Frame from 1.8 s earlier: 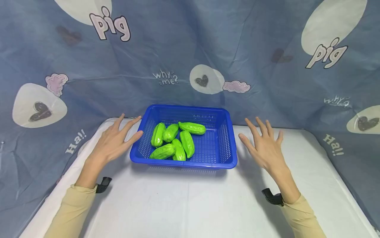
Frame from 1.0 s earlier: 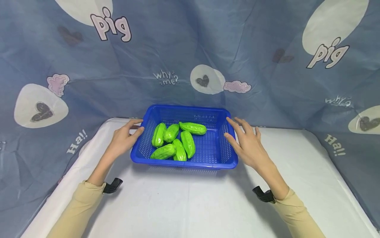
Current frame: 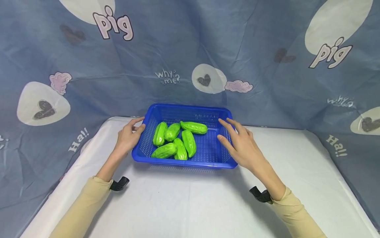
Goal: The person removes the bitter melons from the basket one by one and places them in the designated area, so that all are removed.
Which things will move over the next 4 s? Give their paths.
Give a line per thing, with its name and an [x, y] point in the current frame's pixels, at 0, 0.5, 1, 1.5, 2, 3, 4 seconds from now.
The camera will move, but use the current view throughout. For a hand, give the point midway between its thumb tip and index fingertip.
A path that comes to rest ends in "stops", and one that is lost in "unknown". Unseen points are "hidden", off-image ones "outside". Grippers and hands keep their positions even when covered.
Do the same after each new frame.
right hand: [214, 128] [210, 132] [206, 129] [202, 116] [193, 110] [182, 125] [179, 136]

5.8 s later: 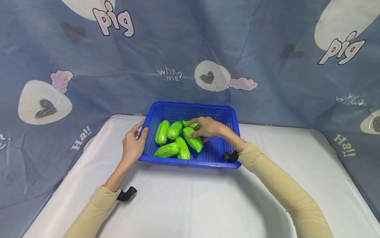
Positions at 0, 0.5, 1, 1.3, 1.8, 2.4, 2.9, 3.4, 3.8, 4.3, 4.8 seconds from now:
green bitter melon: [193, 139] [194, 137] [197, 134] [200, 133] [205, 131] [214, 129] [219, 127] [225, 125] [228, 124] [233, 123] [239, 122]
right hand: [183, 132] [185, 129] [187, 126] [190, 124] [197, 122] [208, 120] [214, 118] [222, 116] [225, 115] [232, 115] [238, 114]

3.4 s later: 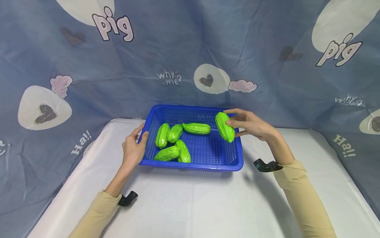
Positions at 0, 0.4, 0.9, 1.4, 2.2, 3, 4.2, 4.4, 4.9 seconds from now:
green bitter melon: [225, 127] [227, 126] [231, 125] [238, 124] [242, 124] [243, 133] stops
right hand: [222, 118] [225, 118] [231, 117] [237, 116] [243, 117] [242, 125] stops

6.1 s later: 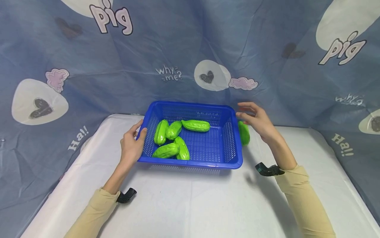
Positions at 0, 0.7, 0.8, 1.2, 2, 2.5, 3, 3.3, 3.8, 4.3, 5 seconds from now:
right hand: [234, 109] [221, 107] [219, 107] [209, 104] [193, 107] [188, 114] [188, 119] [189, 122] [190, 124] stops

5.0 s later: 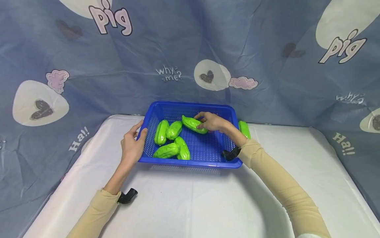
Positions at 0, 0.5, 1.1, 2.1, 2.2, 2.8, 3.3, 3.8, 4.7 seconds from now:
green bitter melon: [194, 124] [194, 121] [194, 115] [205, 110] [208, 110] [223, 109] [239, 111] [253, 117] [260, 128]
right hand: [191, 123] [191, 120] [191, 115] [203, 110] [206, 110] [222, 109] [238, 111] [253, 117] [258, 127]

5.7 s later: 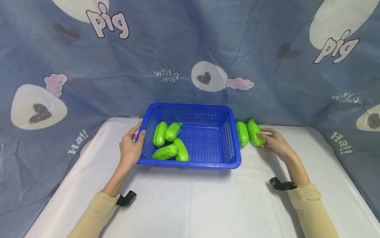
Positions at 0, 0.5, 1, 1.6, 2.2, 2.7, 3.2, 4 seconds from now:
right hand: [256, 131] [254, 131] [255, 130] [257, 126] [242, 118] [225, 113] [204, 111] [181, 109]

